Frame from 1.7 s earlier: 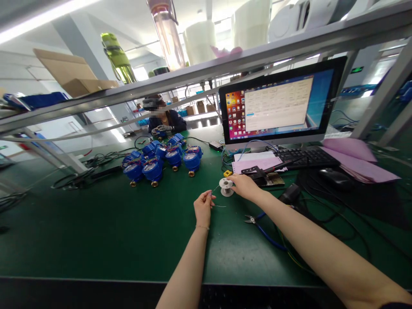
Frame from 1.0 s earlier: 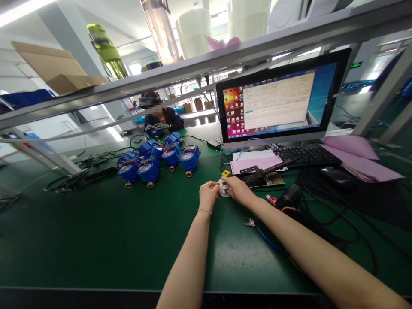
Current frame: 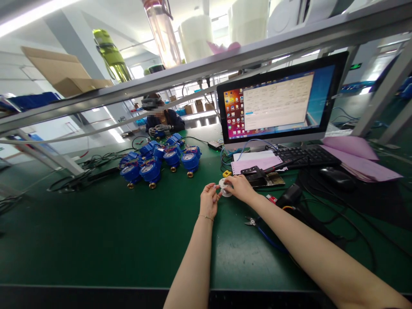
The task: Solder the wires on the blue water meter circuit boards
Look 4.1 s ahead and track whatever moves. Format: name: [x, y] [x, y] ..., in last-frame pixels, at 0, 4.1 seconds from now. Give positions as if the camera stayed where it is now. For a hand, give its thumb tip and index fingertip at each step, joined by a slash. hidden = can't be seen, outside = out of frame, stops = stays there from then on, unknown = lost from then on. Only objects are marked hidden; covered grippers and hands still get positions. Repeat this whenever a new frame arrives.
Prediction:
right hand: [225, 188]/[225, 184] outside

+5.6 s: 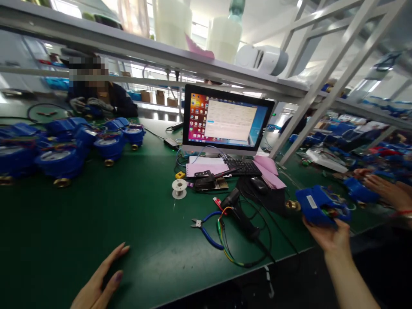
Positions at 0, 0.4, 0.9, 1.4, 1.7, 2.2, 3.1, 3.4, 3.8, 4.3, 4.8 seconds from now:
blue water meter with exposed circuit board: [321, 208] [250, 218] [126, 240] [117, 240] [117, 241] [125, 239] [138, 233] [150, 229] [163, 225] [167, 222] [170, 221]
left hand: [111, 266]/[115, 247] [121, 262]/[124, 245] [101, 269]/[108, 230] [129, 257]/[111, 233] [87, 254]/[95, 225] [123, 218]/[127, 219] [141, 213]/[140, 219] [151, 210]/[152, 214] [162, 208]/[161, 207] [168, 207]/[165, 211] [166, 213]/[170, 213]
right hand: [331, 221]/[324, 211] [267, 219]/[254, 212] [158, 219]/[155, 227] [154, 239]/[153, 222] [154, 213]/[151, 205] [126, 201]/[121, 208] [144, 200]/[150, 203] [155, 199]/[161, 204] [166, 197]/[171, 204] [214, 208]/[212, 209] [222, 209]/[217, 209]

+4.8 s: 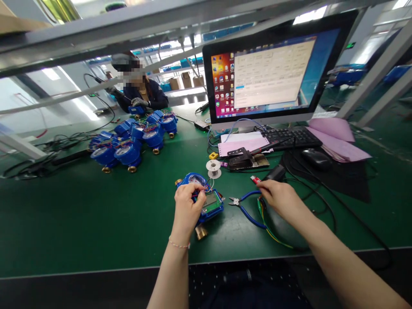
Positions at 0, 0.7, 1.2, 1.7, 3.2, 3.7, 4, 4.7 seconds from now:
red lighter: [257, 181] [237, 169] [224, 187] stops
right hand: [261, 189]/[255, 188] [230, 173]/[231, 176] [218, 175]/[225, 192] [215, 181]/[222, 193] [215, 177]/[223, 192] [217, 181]/[222, 191] stops

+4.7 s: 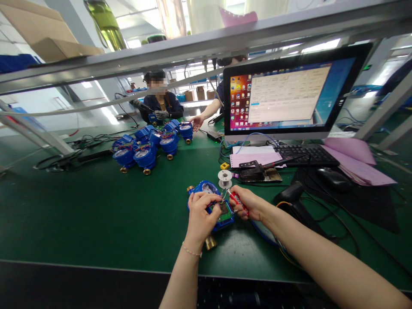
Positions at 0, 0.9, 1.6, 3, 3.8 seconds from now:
blue water meter with exposed circuit board: [213, 208] [213, 208] [213, 208] [213, 209] [193, 215]
red lighter: [237, 200] [237, 201] [237, 200] [247, 192] [256, 201]
left hand: [215, 206]/[223, 202] [215, 206]/[223, 202] [216, 206]/[222, 202] [218, 197]/[221, 203] [189, 201]/[186, 202]
right hand: [231, 191]/[235, 201] [231, 192]/[234, 201] [230, 190]/[235, 201] [243, 182]/[243, 197] [193, 193]/[189, 189]

